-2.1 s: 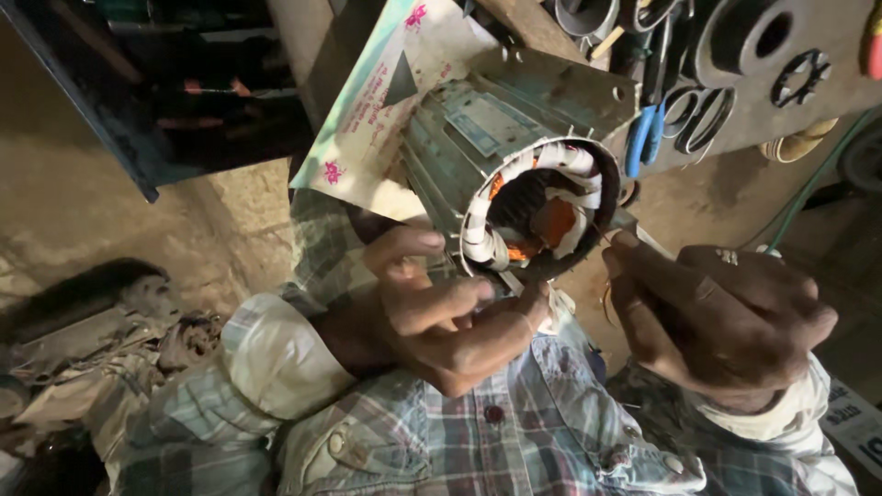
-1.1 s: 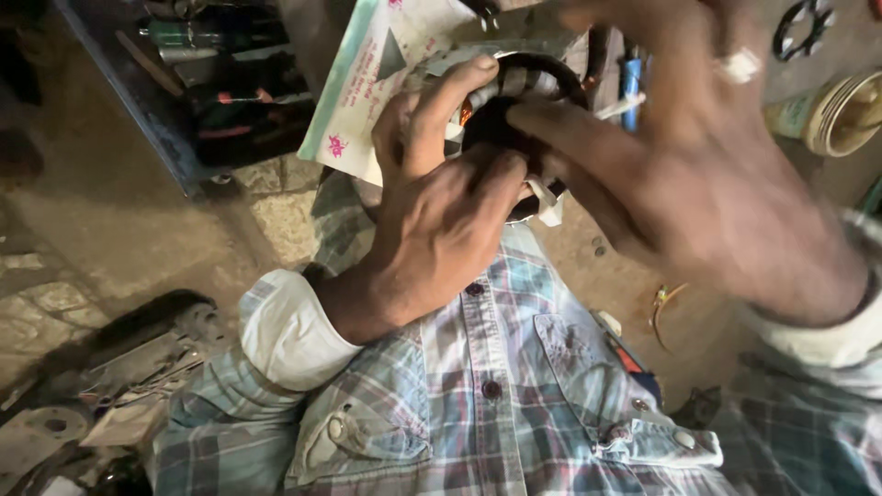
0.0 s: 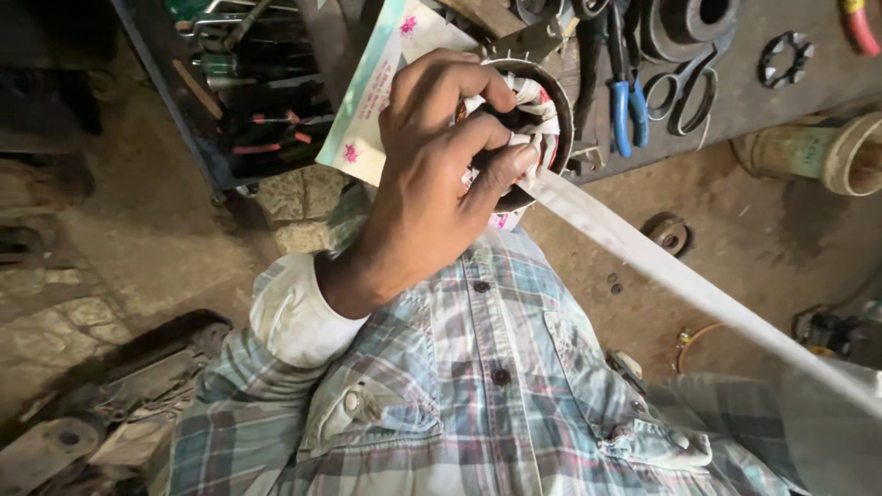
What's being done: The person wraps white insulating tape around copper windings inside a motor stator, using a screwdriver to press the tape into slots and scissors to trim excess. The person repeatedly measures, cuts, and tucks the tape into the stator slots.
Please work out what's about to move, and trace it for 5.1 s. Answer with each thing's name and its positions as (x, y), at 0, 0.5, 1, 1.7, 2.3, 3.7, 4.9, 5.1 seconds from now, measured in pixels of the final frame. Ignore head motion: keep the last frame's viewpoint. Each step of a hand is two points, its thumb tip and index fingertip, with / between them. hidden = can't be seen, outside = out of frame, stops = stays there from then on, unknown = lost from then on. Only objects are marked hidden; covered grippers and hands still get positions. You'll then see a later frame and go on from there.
white insulating tape strip: (648, 255) (527, 140) (508, 161) (509, 162) (514, 164) (522, 163) (527, 176) (532, 178)
left hand: (529, 155)/(498, 151) (538, 155)/(502, 156) (512, 148)/(486, 148) (506, 191)/(496, 174) (511, 184)/(487, 170) (513, 190)/(498, 176) (508, 194)/(492, 183) (504, 197)/(493, 188)
right hand: (706, 300)/(762, 262) (493, 210)/(524, 173) (501, 191)/(514, 180) (492, 206)/(515, 188) (486, 208)/(504, 187) (521, 192)/(541, 189) (532, 182)/(566, 203) (528, 173)/(557, 187)

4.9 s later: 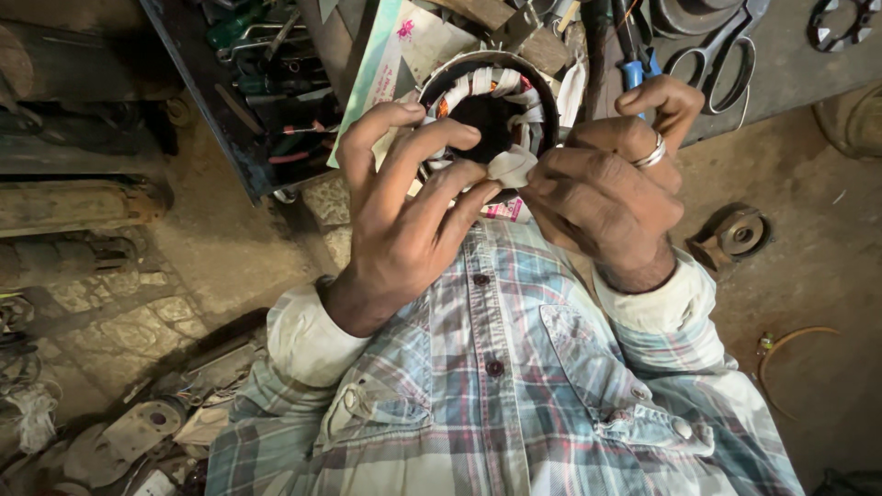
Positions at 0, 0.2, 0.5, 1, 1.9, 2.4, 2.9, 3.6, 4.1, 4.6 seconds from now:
white insulating tape strip: (511, 167) (512, 168) (505, 171) (533, 176) (523, 136) (528, 162) (531, 164) (531, 160) (489, 148) (530, 173)
left hand: (495, 186)/(474, 176) (489, 188)/(475, 180) (480, 182)/(475, 175) (497, 157)/(466, 157) (515, 136)/(492, 136) (499, 215)/(497, 181) (470, 205)/(480, 210) (461, 205)/(485, 211) (487, 218)/(478, 192) (500, 179)/(481, 182)
right hand: (518, 172)/(552, 192) (505, 163)/(532, 175) (531, 177)/(537, 141) (534, 173)/(565, 155) (495, 178)/(516, 148) (516, 203)/(527, 178) (523, 212)/(539, 178) (523, 202)/(536, 171) (497, 153)/(500, 130) (529, 164)/(569, 125)

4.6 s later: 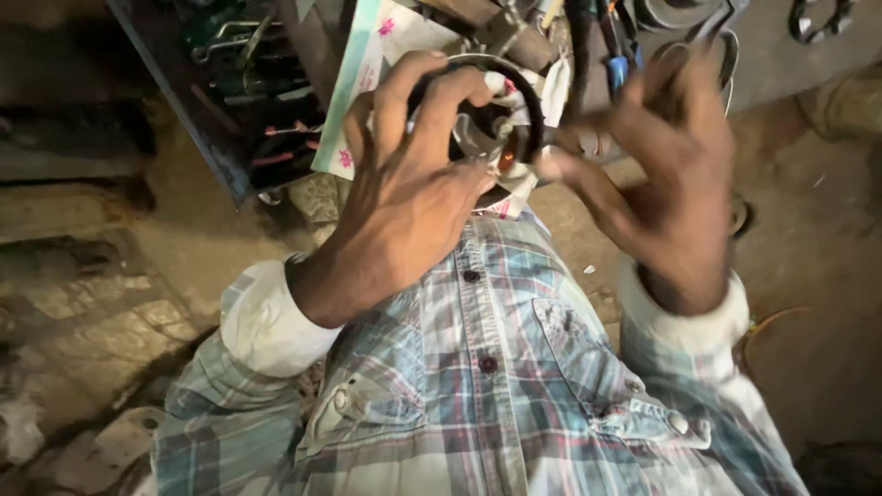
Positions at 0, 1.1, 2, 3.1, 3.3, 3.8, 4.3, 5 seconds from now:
blue-grey motor stator: (480, 124) (488, 124) (466, 123) (465, 166) (465, 166) (465, 166) (472, 161) (472, 168)
white insulating tape strip: (517, 176) (476, 265) (616, 316) (464, 300) (462, 302) (470, 300) (518, 307) (528, 279)
left hand: (487, 182)/(467, 185) (485, 171)/(465, 177) (507, 217)/(507, 210) (470, 352)/(476, 347) (462, 361)/(472, 363) (475, 388)/(489, 401) (460, 225)/(441, 216) (452, 215)/(448, 206)
right hand: (516, 168)/(555, 127) (539, 484)/(532, 446) (757, 478)/(710, 449) (555, 274)/(568, 239) (510, 273)/(519, 253) (470, 281)/(469, 268) (466, 268)/(477, 249) (489, 254)/(485, 245)

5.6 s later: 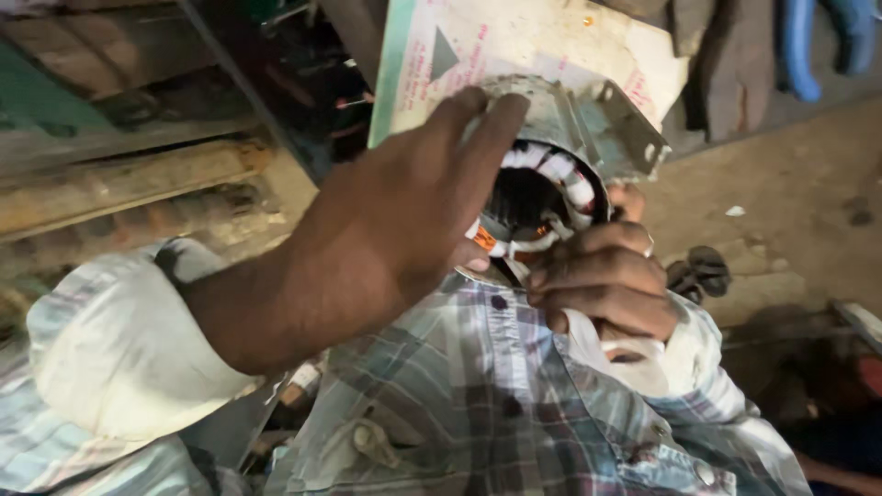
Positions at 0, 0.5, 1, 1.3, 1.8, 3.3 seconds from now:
blue-grey motor stator: (535, 176) (543, 171) (527, 178) (529, 174) (543, 155) (524, 192)
white insulating tape strip: (595, 350) (607, 354) (595, 370) (593, 363) (606, 362) (482, 300)
left hand: (479, 251)/(510, 91) (475, 208)/(519, 106) (452, 261)/(480, 210) (460, 241)/(480, 119) (477, 239)/(528, 140) (464, 260)/(462, 245)
right hand: (532, 313)/(541, 295) (596, 337)/(547, 302) (537, 324)/(539, 309) (539, 338)/(543, 315) (541, 338)/(551, 324) (471, 270)/(494, 251)

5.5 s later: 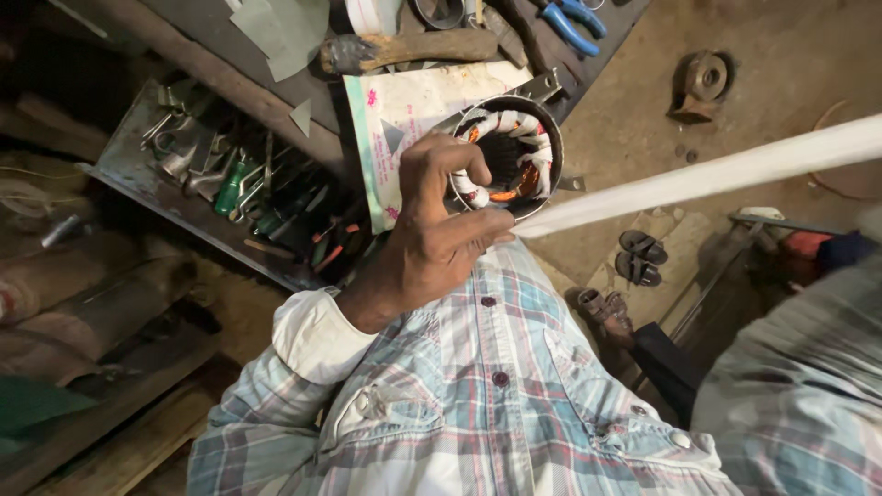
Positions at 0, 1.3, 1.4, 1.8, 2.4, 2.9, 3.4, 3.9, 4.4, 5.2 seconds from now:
blue-grey motor stator: (499, 154) (498, 140) (498, 140) (495, 149) (498, 148) (495, 135) (497, 146) (483, 146) (481, 153) (484, 144)
white insulating tape strip: (675, 186) (563, 219) (558, 207) (515, 225) (513, 222) (514, 198) (514, 220) (508, 224) (508, 224) (512, 214)
left hand: (508, 244)/(505, 224) (508, 207)/(515, 193) (508, 214)/(513, 197) (505, 238)/(502, 254) (495, 247)/(499, 250) (530, 213)/(504, 210) (510, 235)/(511, 227) (504, 239)/(498, 234) (507, 233)/(496, 238) (521, 212)/(514, 208)

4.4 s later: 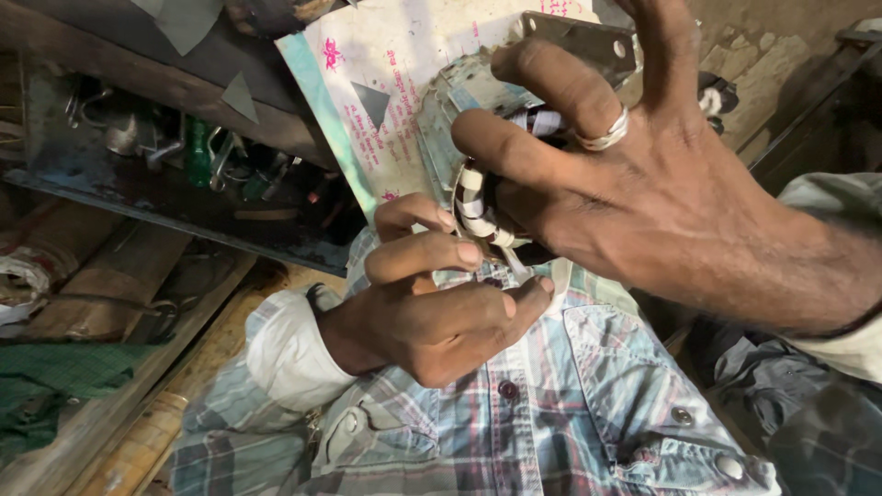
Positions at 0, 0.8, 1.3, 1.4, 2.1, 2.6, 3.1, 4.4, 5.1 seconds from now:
blue-grey motor stator: (502, 145) (505, 148) (516, 161) (529, 162) (515, 163) (515, 135) (531, 151) (518, 131) (518, 159)
white insulating tape strip: (540, 278) (546, 279) (554, 256) (559, 254) (565, 251) (566, 279) (543, 278) (517, 255) (551, 245)
left hand: (538, 282)/(524, 313) (558, 264)/(549, 284) (522, 235)/(521, 234) (519, 233)/(516, 232) (541, 224)/(542, 209) (539, 276)/(534, 280) (499, 271)/(502, 290) (537, 273)/(506, 301) (532, 220)/(520, 209)
right hand: (561, 209)/(554, 211) (555, 180)/(564, 194) (581, 167)/(552, 135) (639, 162)/(601, 126) (636, 298)/(640, 265) (680, 288)/(657, 232) (629, 264)/(596, 218) (547, 227)/(538, 212) (526, 183)/(508, 165)

